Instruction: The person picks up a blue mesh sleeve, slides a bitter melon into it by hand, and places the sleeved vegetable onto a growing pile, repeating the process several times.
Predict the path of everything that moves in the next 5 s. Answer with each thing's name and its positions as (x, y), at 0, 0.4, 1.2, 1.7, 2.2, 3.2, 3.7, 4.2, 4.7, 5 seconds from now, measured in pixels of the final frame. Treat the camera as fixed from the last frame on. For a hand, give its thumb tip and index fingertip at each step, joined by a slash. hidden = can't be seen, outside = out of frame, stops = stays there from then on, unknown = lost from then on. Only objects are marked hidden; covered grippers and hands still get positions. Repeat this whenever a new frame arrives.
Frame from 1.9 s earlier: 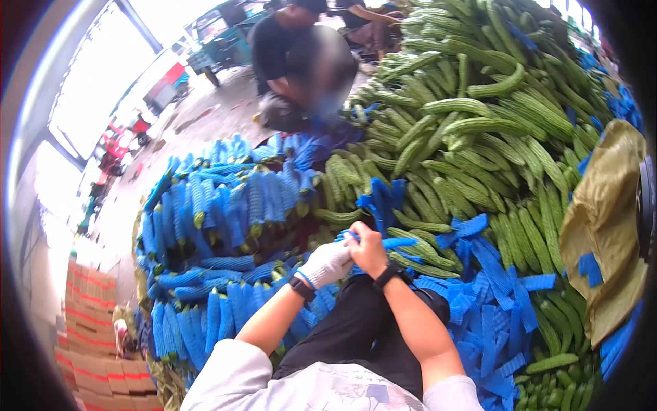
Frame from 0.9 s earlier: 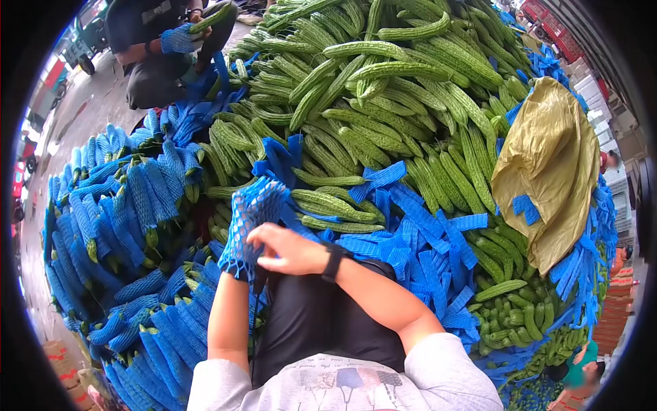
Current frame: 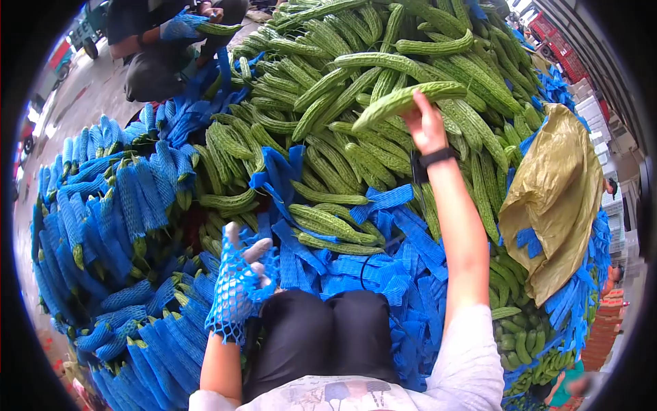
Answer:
blue mesh sleeve: (234, 293) (245, 360) outside (217, 408) (229, 385) outside outside hidden hidden hidden
green bitter melon: (408, 98) (326, 233) (335, 329) (212, 327) (230, 379) outside outside hidden hidden hidden
left hand: (264, 267)/(233, 226) (295, 357)/(268, 269) (294, 396)/(277, 362) (217, 396)/(217, 370) outside outside/(162, 410) outside (252, 390)/(246, 390) (248, 405)/(251, 404) (198, 364)/(193, 348)
right hand: (416, 93)/(414, 90) (306, 280)/(309, 230) outside/(301, 401) (217, 397)/(226, 382) (242, 312)/(261, 301) (238, 381)/(220, 373) (268, 341)/(262, 335) (391, 291)/(391, 282) (384, 288)/(383, 280) (387, 313)/(393, 302)

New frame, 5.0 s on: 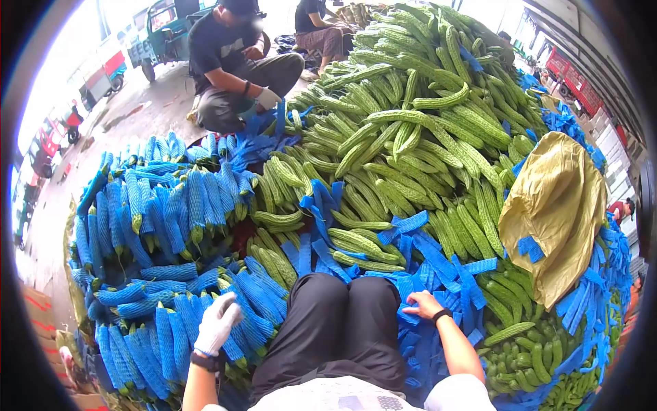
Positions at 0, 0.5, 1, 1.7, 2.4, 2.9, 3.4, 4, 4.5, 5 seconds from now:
blue mesh sleeve: (409, 288) (420, 293) (338, 285) (303, 280) (296, 300) (275, 253) (268, 244) (276, 243) (265, 261) (298, 325)
green bitter melon: (359, 240) (359, 240) (359, 240) (359, 240) (359, 240) (359, 240) (359, 240) (359, 240) (380, 207) (401, 207)
left hand: (236, 308)/(235, 298) (280, 304)/(281, 289) (338, 330)/(319, 287) (289, 320)/(283, 289) (313, 342)/(319, 337) (260, 275)/(271, 276) (268, 248)/(283, 236) (282, 224)/(282, 211) (279, 237)/(278, 226) (346, 313)/(320, 252)
right hand: (404, 312)/(410, 304) (441, 301)/(447, 300) (344, 311)/(351, 296) (306, 338)/(308, 318) (299, 299)/(304, 294) (274, 323)/(273, 321) (280, 305)/(277, 299) (365, 253)/(371, 240) (392, 232)/(388, 232) (345, 263)/(345, 247)

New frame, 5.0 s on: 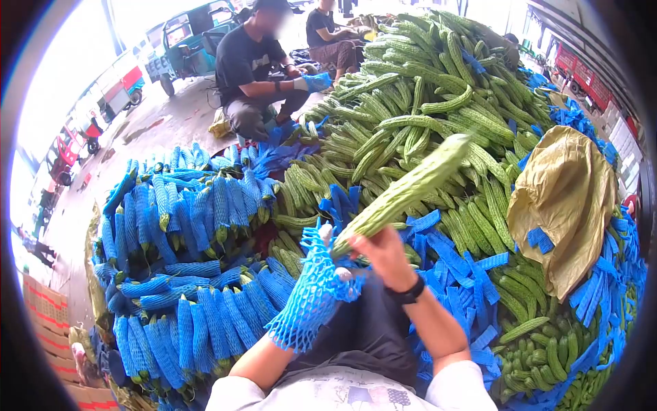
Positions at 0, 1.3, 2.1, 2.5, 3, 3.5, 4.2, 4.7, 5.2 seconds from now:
blue mesh sleeve: (311, 293) (296, 278) (300, 255) (290, 261) (231, 284) outside hidden hidden hidden
green bitter melon: (402, 193) (334, 195) (302, 254) (295, 260) (234, 279) outside hidden hidden hidden
left hand: (350, 271)/(332, 230) (309, 277)/(304, 255) (279, 296)/(285, 282) (263, 300)/(263, 279) (246, 282)/(229, 266) outside (273, 402)/(267, 406) (250, 312)/(253, 308) (323, 243)/(327, 234)
right hand: (353, 238)/(353, 226) (314, 230)/(317, 228) (334, 213)/(344, 189) (324, 247)/(322, 213) (291, 310)/(274, 280) (379, 240)/(375, 237) (394, 246)/(394, 243) (408, 286)/(409, 273) (417, 235)/(418, 235)

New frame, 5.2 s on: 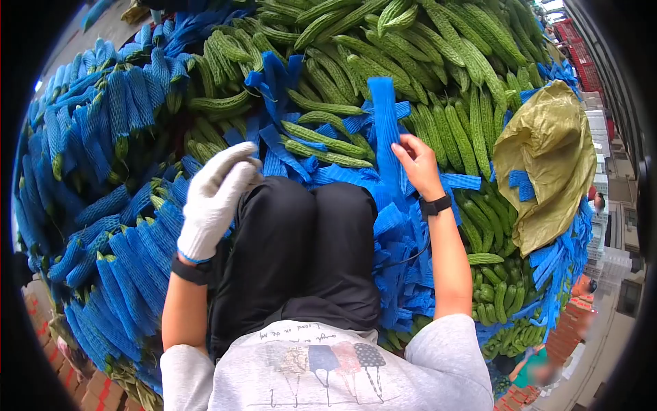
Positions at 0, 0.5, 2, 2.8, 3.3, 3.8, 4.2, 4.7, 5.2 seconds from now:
blue mesh sleeve: (385, 125) (233, 138) (233, 171) (190, 173) (209, 173) (179, 213) (201, 282) (168, 289) (164, 217)
green bitter melon: (326, 106) (326, 106) (326, 106) (326, 106) (316, 103) (344, 95) (296, 194) (225, 149) (165, 217)
left hand: (246, 167)/(252, 146) (243, 181)/(232, 138) (217, 211)/(210, 187) (183, 125)/(214, 103) (231, 136)/(211, 119) (199, 147)/(211, 124) (225, 262)/(231, 201) (188, 279)/(171, 229) (164, 284)/(147, 248)
right hand: (394, 145)/(394, 142) (263, 161)/(260, 129) (186, 260)/(178, 250) (315, 130)/(316, 124) (345, 114)/(345, 110) (435, 126)/(438, 106) (347, 247)/(365, 126) (156, 192)/(164, 180) (218, 178)/(252, 87)

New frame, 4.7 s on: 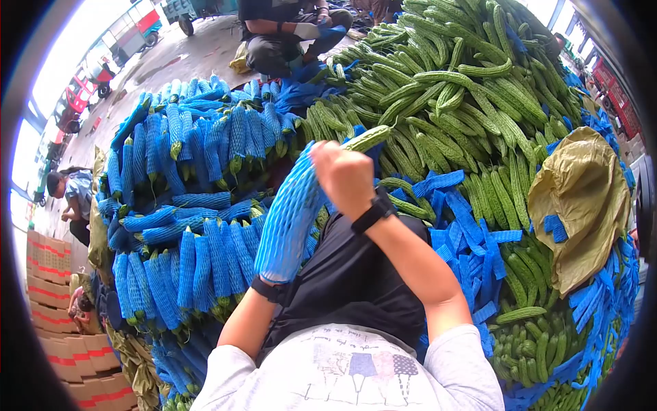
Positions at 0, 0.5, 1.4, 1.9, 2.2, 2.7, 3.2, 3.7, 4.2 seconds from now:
blue mesh sleeve: (291, 214) (314, 168) (151, 300) (247, 347) hidden hidden hidden hidden hidden
green bitter melon: (354, 146) (315, 168) (150, 298) (244, 345) hidden hidden hidden hidden hidden
blue mesh sleeve: (442, 183) (442, 183) (442, 183) (442, 183) (442, 183) (442, 183) (422, 161) (345, 173) (325, 192)
left hand: (311, 206)/(310, 180) (285, 215)/(280, 196) (158, 297)/(157, 289) (259, 352)/(246, 353) (252, 350)/(243, 347) (265, 314)/(264, 321) (334, 162)/(335, 155) (347, 170)/(356, 159) (348, 198)/(354, 170)
right hand: (315, 156)/(319, 153) (349, 155)/(373, 119) (314, 230)/(306, 217) (331, 213)/(328, 207) (432, 183)/(431, 183) (442, 202)/(446, 198) (438, 149)/(445, 137) (355, 193)/(365, 164) (361, 181)/(351, 181)

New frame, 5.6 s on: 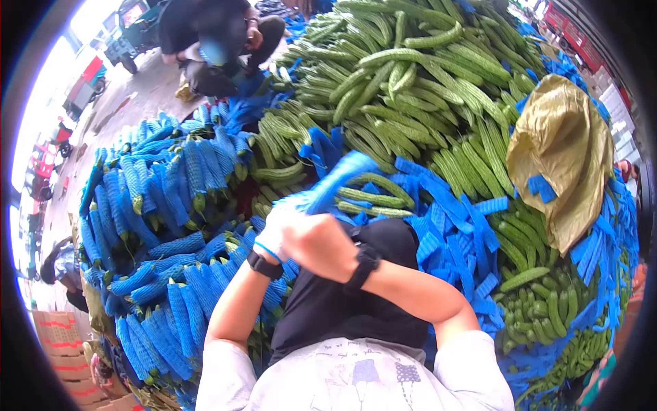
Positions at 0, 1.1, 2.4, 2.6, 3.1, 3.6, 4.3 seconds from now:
blue mesh sleeve: (326, 190) (264, 215) (273, 257) (275, 264) (259, 248) (259, 217) (261, 235)
green bitter melon: (380, 182) (374, 180) (363, 179) (328, 185) (275, 194) (269, 199) (264, 232)
left hand: (314, 231)/(313, 218) (266, 184)/(263, 170) (281, 239)/(275, 196) (286, 248)/(279, 208) (273, 257)/(260, 232) (237, 267)/(241, 255) (241, 285)/(234, 263)
right hand: (284, 239)/(282, 228) (396, 192)/(398, 185) (411, 188)/(399, 160) (345, 215)/(335, 163) (267, 192)/(275, 188) (297, 218)/(291, 205) (289, 183)/(292, 164)

